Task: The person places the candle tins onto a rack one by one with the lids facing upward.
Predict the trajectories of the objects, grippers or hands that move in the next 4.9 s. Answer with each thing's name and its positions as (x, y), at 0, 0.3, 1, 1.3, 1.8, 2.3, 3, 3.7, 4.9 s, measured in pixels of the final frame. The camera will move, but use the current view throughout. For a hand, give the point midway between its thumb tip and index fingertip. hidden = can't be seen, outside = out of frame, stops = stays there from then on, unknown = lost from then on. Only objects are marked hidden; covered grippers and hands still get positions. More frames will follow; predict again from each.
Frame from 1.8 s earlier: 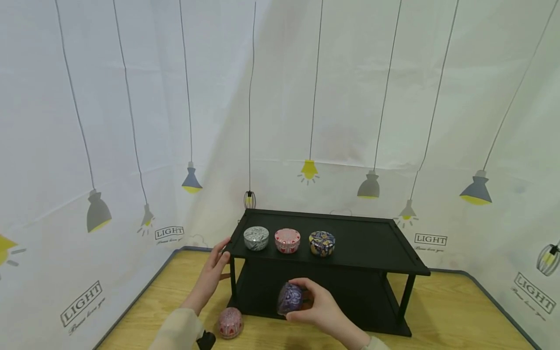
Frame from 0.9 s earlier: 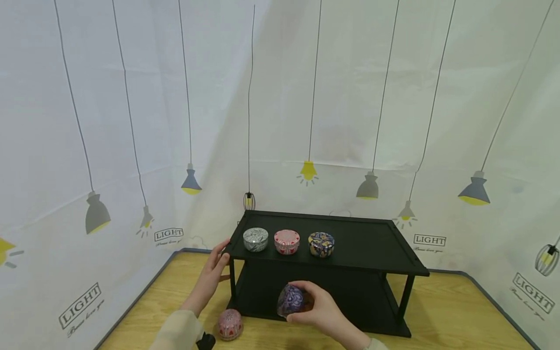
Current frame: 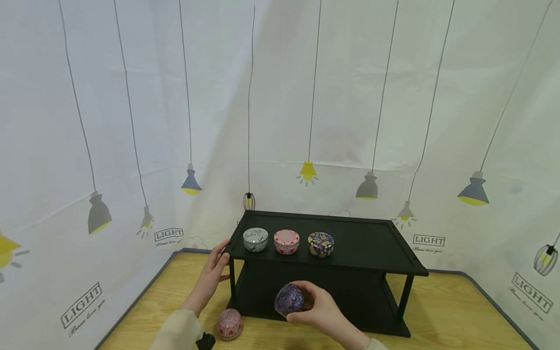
purple patterned candle tin: (290, 300) (289, 299) (291, 299) (292, 297) (294, 297) (298, 296) (300, 295) (304, 292) (307, 287)
right hand: (288, 292) (288, 290) (289, 290) (291, 289) (293, 289) (297, 288) (299, 285) (302, 283) (304, 278)

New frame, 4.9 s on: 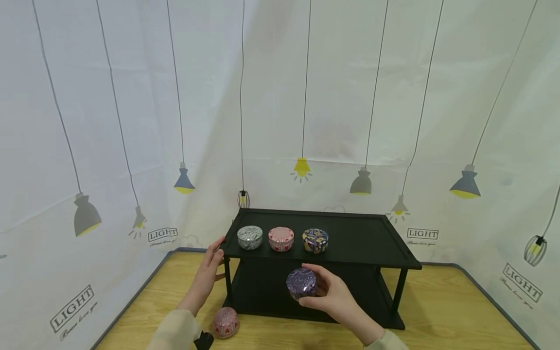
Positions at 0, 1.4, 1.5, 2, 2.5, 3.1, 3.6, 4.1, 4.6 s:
purple patterned candle tin: (302, 284) (310, 277) (311, 277) (313, 275) (319, 274) (325, 269) (330, 265) (335, 260) (338, 255)
right hand: (300, 275) (307, 270) (307, 269) (310, 267) (316, 266) (322, 262) (326, 258) (331, 253) (335, 249)

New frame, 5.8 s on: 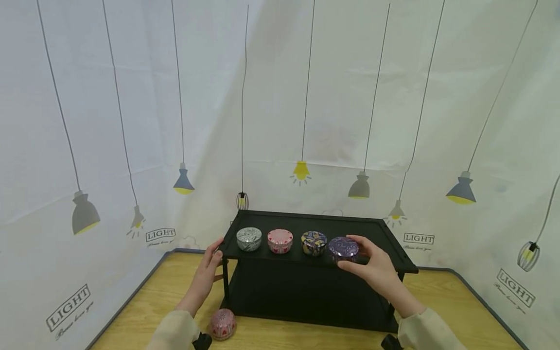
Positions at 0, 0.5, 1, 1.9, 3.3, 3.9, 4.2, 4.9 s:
right hand: (340, 244) (343, 241) (345, 237) (346, 235) (345, 239) (346, 241) (346, 241) (352, 240)

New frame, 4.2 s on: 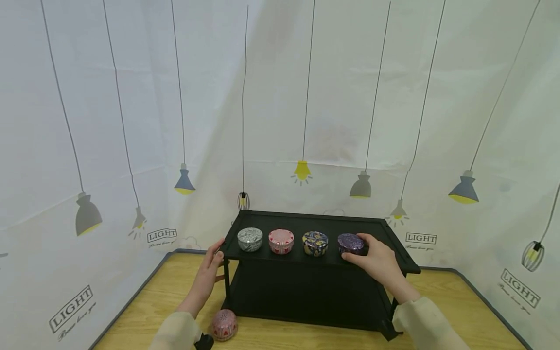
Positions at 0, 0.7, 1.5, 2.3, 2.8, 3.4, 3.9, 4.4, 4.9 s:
right hand: (348, 241) (353, 241) (353, 251) (326, 273) (301, 289) (278, 294) (264, 299) (253, 305) (243, 308)

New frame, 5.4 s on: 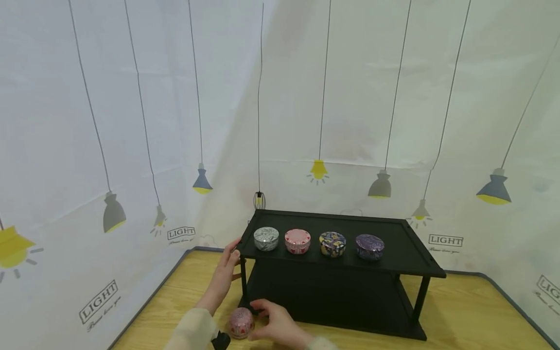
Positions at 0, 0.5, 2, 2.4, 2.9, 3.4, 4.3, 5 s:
pink patterned candle tin: (242, 323) (241, 322) (244, 324) (247, 325) (253, 323) (264, 324) (273, 326) (277, 322)
right hand: (252, 311) (244, 312) (242, 316) (245, 316) (252, 315) (262, 315) (272, 316) (274, 312)

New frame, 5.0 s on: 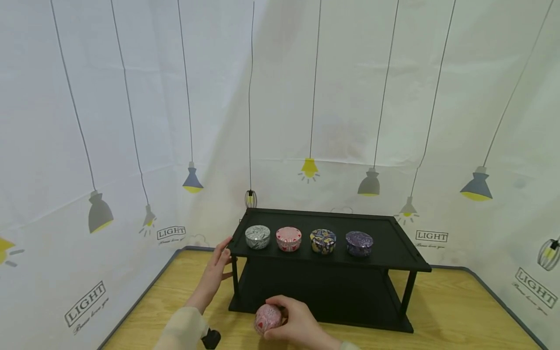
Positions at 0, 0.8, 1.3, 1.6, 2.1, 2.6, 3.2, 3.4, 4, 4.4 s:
pink patterned candle tin: (269, 319) (277, 315) (282, 312) (285, 309) (288, 304) (292, 300) (296, 296) (297, 295) (300, 292) (304, 291)
right hand: (266, 310) (275, 305) (281, 303) (284, 301) (286, 296) (291, 291) (295, 287) (296, 286) (298, 283) (301, 283)

